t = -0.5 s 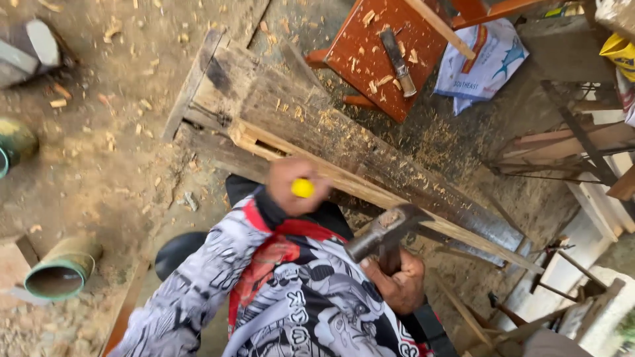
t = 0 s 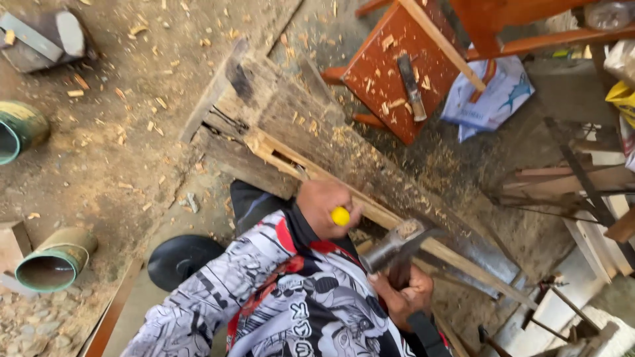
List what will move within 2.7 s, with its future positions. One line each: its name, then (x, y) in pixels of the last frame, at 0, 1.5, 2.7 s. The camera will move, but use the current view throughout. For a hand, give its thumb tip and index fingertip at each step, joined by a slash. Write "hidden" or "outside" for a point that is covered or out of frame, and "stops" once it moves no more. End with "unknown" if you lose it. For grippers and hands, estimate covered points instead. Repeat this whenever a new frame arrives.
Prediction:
yellow-handled chisel: (339, 215) (300, 164) (314, 202)
hammer with dark handle: (398, 256) (423, 228) (445, 250)
left hand: (361, 199)/(339, 207) (335, 173)/(319, 171) (333, 204)/(320, 199)
right hand: (376, 270)/(386, 277) (431, 241)/(401, 240) (436, 248)/(423, 252)

